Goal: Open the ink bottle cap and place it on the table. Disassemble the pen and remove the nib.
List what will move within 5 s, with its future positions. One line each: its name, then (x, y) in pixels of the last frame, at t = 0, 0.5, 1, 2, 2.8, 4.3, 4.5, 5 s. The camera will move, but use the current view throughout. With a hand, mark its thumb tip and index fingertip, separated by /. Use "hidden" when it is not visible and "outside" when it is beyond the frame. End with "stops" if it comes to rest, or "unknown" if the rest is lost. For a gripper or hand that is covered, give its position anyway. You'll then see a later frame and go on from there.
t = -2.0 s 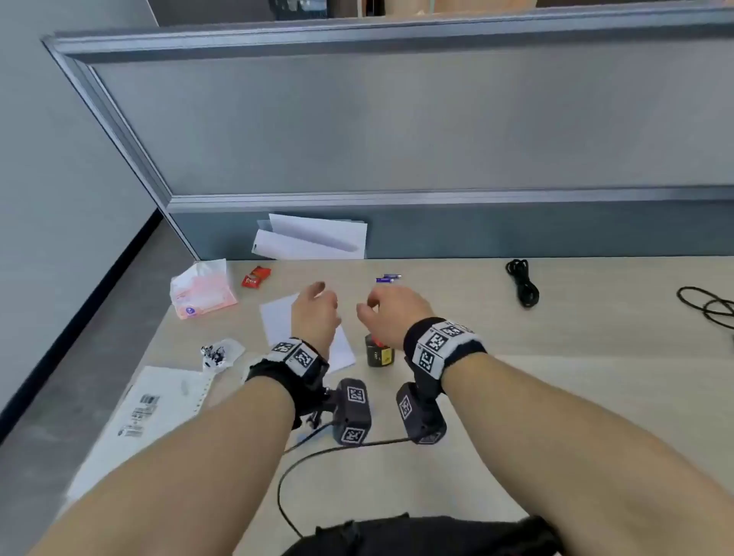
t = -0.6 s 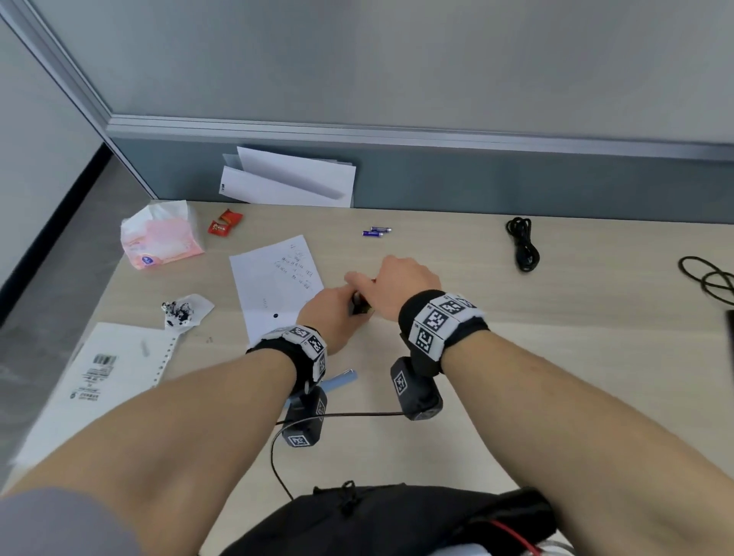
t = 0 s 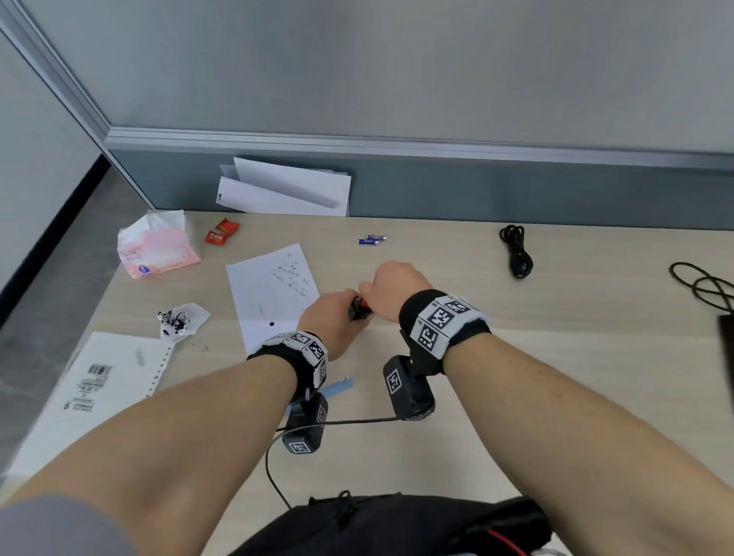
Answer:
black ink bottle with yellow label: (359, 310) (363, 294) (353, 281) (387, 291) stops
red bottle cap: (364, 303) (398, 278) (413, 284) (438, 303) stops
light blue pen cap: (338, 387) (338, 387) (338, 387) (353, 340) (363, 326) (337, 359) (343, 365) (338, 368)
light blue pen barrel: hidden (286, 402) (286, 402) (340, 391) (382, 330) (397, 345) (395, 348) (373, 350)
pen nib section with ink converter: hidden hidden hidden hidden hidden (381, 338) (379, 340) (361, 346)
left hand: (367, 313)/(355, 310) (366, 305)/(355, 289) (360, 290)/(348, 271) (353, 358)/(343, 356) (363, 309)/(360, 304) (339, 355)/(330, 353) (349, 367)/(339, 349) (367, 343)/(366, 338)
right hand: (365, 282)/(380, 301) (394, 281)/(395, 256) (417, 286)/(416, 274) (365, 365)/(368, 356) (382, 327)/(387, 339) (394, 349)/(399, 350) (392, 353)/(397, 353) (371, 348)/(374, 356)

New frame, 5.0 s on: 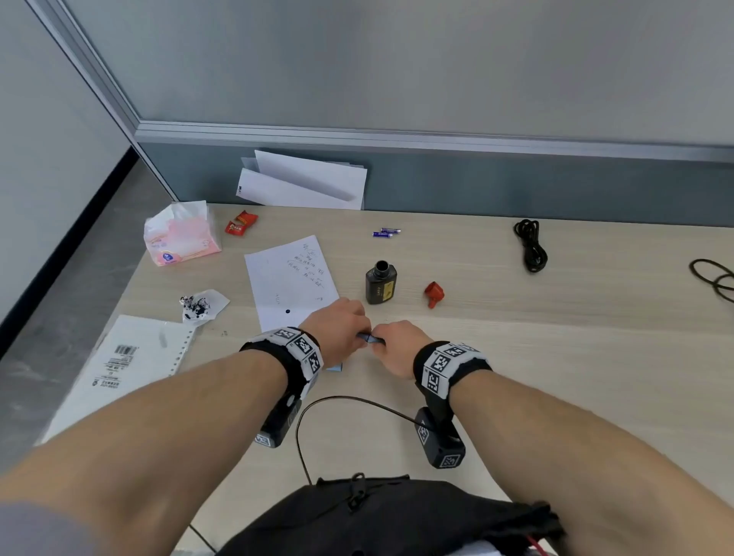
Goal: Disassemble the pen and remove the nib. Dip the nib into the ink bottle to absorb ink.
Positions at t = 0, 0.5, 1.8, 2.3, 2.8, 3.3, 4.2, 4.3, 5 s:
light blue pen barrel: (376, 340) (367, 338) (396, 329) (395, 324) (411, 319) (371, 394) stops
pen nib section with ink converter: (364, 337) (352, 336) (365, 322) (363, 325) (363, 316) (394, 320) (403, 250) (404, 247) (405, 219)
left hand: (370, 334)/(369, 328) (360, 331)/(356, 332) (367, 316)/(364, 319) (364, 318)/(363, 320) (352, 308)/(349, 313) (381, 315)/(378, 320) (399, 262)/(390, 266) (399, 258)/(385, 260) (384, 281)/(353, 240)
right hand: (374, 339)/(378, 346) (376, 330)/(382, 340) (386, 334)/(396, 319) (384, 339)/(393, 321) (410, 346)/(420, 350) (414, 324)/(412, 318) (413, 236)/(410, 236) (416, 226)/(409, 229) (436, 189)/(422, 201)

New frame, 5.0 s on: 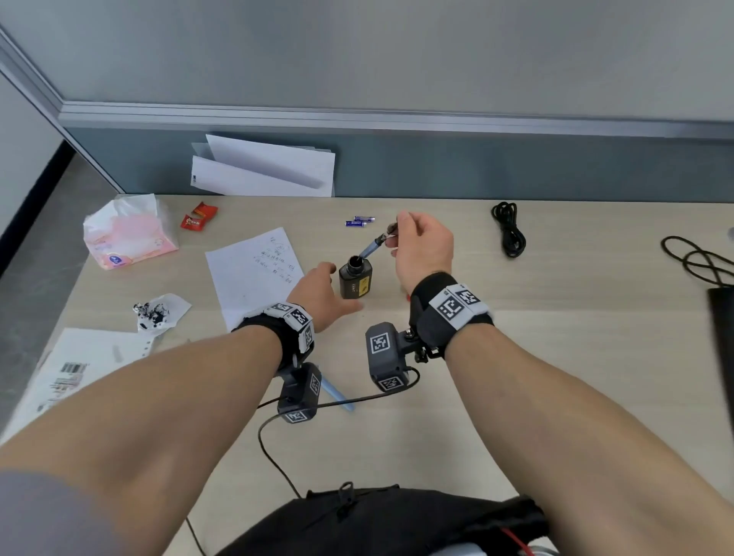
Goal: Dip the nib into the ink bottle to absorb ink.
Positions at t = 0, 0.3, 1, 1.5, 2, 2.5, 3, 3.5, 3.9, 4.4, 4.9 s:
black ink bottle with yellow label: (356, 279) (348, 269) (359, 266) (366, 278) (366, 275) (364, 275) (368, 276) (368, 277) (374, 278) (377, 276) (372, 281)
pen nib section with ink converter: (377, 243) (365, 238) (382, 248) (388, 264) (392, 255) (389, 252) (394, 255) (391, 256) (396, 259) stops
left hand: (364, 302)/(332, 266) (359, 283)/(344, 267) (353, 284)/(340, 271) (355, 298)/(344, 281) (356, 296)/(346, 280) (353, 294)/(342, 279) (360, 295)/(351, 281) (359, 296)/(348, 282) (366, 296)/(357, 282) (370, 296)/(360, 279) (365, 302)/(353, 286)
right hand: (403, 214)/(391, 226) (386, 207)/(375, 220) (389, 234)/(382, 249) (394, 253)/(389, 266) (387, 255)/(388, 254) (387, 253)/(384, 252) (395, 249)/(388, 253) (393, 249)/(387, 253) (404, 246)/(397, 261) (413, 235)/(403, 251) (396, 255)/(394, 255)

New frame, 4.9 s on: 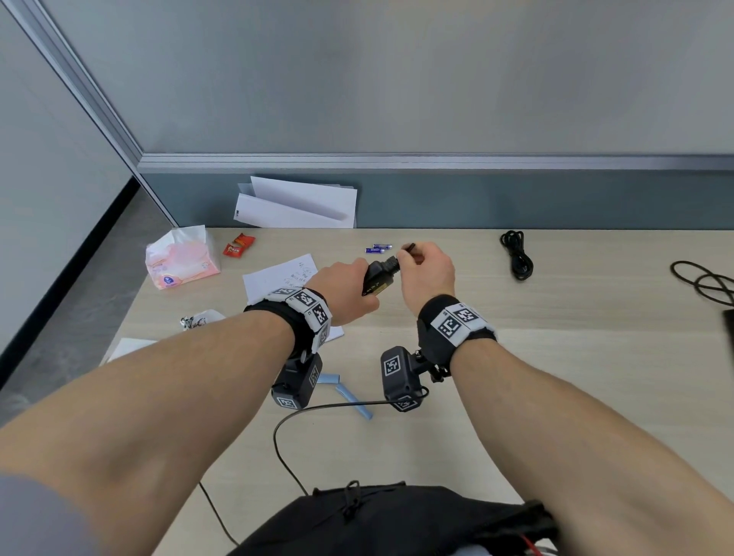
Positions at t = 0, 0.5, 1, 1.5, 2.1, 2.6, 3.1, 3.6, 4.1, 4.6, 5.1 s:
pen nib section with ink converter: (404, 253) (405, 256) (404, 257) (400, 253) (399, 249) (401, 251) (400, 242) (398, 251) (403, 249) (389, 253) (393, 242)
right hand: (402, 250)/(400, 250) (413, 242)/(405, 257) (415, 241)/(405, 256) (396, 253)/(395, 252) (409, 233)/(400, 241) (410, 235)/(401, 242) (397, 242)/(395, 236) (409, 236)/(399, 242) (419, 231)/(409, 242) (401, 236)/(391, 237) (389, 240)/(384, 241)

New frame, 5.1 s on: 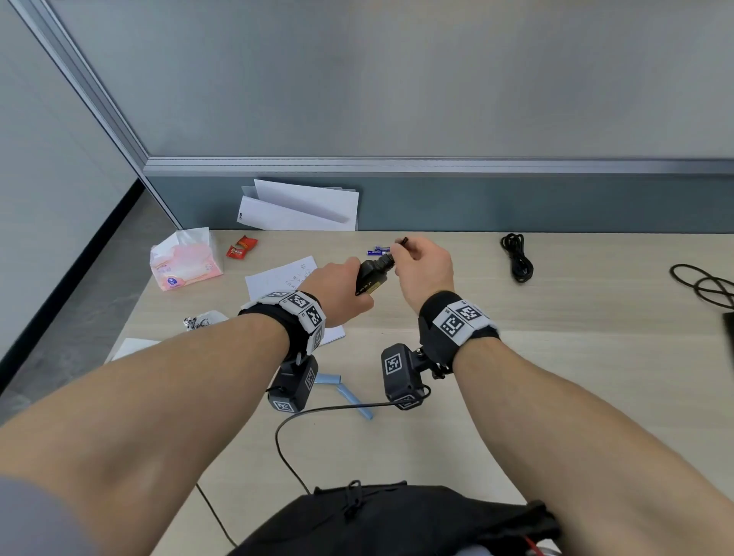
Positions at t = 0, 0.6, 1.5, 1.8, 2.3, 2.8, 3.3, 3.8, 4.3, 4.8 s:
right hand: (395, 245)/(390, 245) (401, 249)/(394, 255) (409, 245)/(401, 250) (407, 248)/(406, 238) (414, 243)/(410, 236) (410, 242)/(402, 235) (406, 243)/(407, 228) (407, 245)/(403, 237) (419, 241)/(409, 235) (417, 243)/(412, 233)

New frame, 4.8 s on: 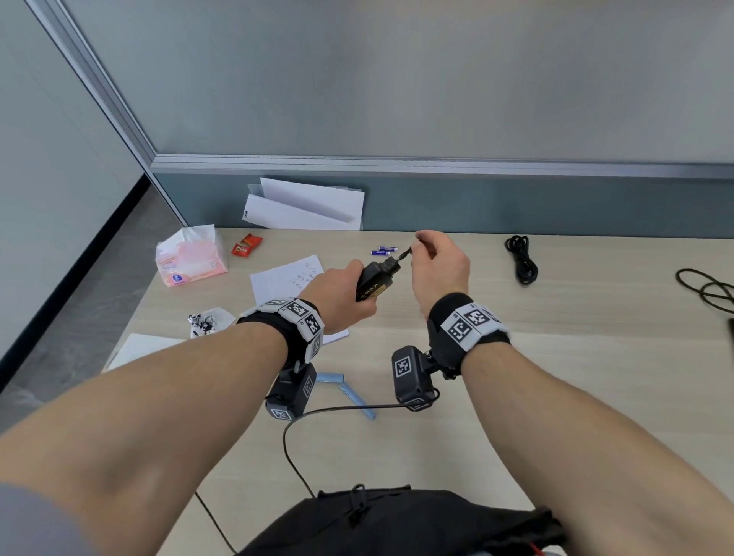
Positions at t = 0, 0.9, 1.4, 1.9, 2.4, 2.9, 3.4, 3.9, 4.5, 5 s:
right hand: (418, 243)/(414, 233) (407, 244)/(408, 231) (403, 248)/(403, 237) (409, 242)/(408, 231) (404, 244)/(400, 236) (403, 241)/(407, 234) (397, 244)/(393, 244) (404, 243)/(402, 242) (402, 247)/(404, 234) (404, 247)/(403, 235)

